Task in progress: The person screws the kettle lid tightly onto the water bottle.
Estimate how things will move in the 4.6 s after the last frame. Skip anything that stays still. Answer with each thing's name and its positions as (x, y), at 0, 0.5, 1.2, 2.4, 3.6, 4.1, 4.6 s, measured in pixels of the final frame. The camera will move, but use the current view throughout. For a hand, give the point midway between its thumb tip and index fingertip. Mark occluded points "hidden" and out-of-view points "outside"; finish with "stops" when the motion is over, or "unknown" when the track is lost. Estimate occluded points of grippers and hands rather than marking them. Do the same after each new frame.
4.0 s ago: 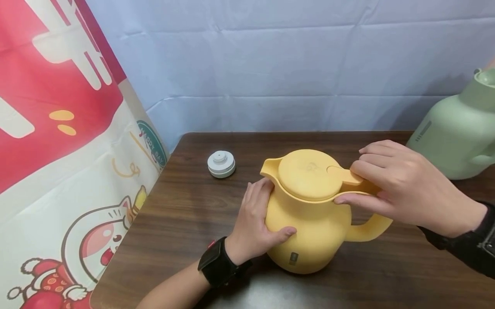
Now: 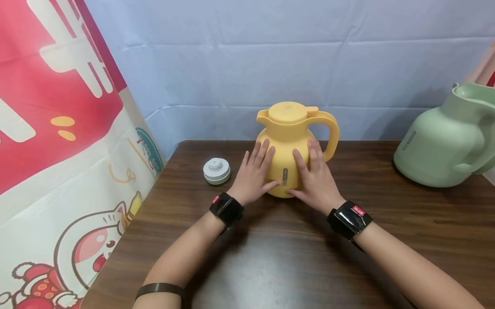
yellow thermos kettle: (288, 153) (286, 146) (285, 140) (285, 134) stops
yellow kettle lid: (288, 112) (286, 105) (286, 100) (286, 94) stops
left hand: (281, 166) (282, 158) (283, 152) (286, 144) (283, 143) (290, 157) (312, 195)
right hand: (297, 173) (295, 164) (294, 156) (293, 148) (294, 145) (302, 155) (368, 156)

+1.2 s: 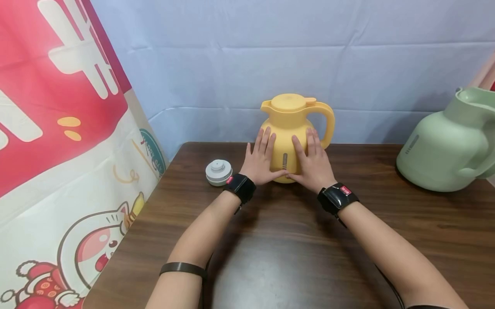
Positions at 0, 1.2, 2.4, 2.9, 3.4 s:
left hand: (286, 154) (288, 146) (285, 145) (292, 159) (314, 198)
right hand: (296, 159) (295, 150) (296, 147) (305, 157) (371, 159)

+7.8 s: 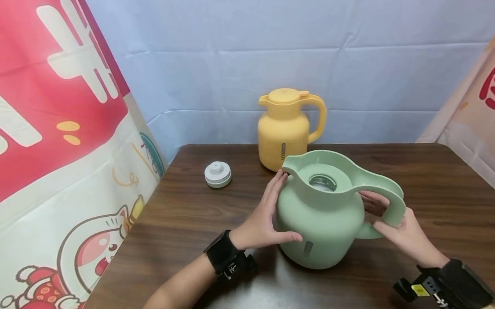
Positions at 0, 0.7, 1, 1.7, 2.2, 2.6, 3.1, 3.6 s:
green thermos kettle: (320, 215) (306, 232) (303, 234) (302, 233) (297, 228) stops
green and white kettle lid: (218, 174) (218, 174) (218, 174) (218, 174) (219, 175) (220, 176) (229, 148) hidden
left hand: (298, 204) (287, 225) (279, 223) (215, 168) (220, 172) (224, 173) (233, 146) unknown
right hand: (372, 205) (352, 216) (348, 215) (345, 227) (340, 222) stops

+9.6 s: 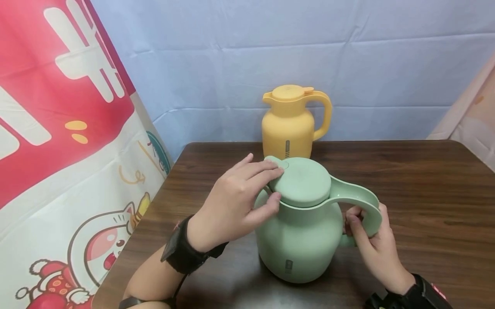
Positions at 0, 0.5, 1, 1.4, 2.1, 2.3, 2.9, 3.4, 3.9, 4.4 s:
left hand: (286, 182) (304, 194) (316, 184) (318, 185) (316, 181) (316, 179) (310, 177) stops

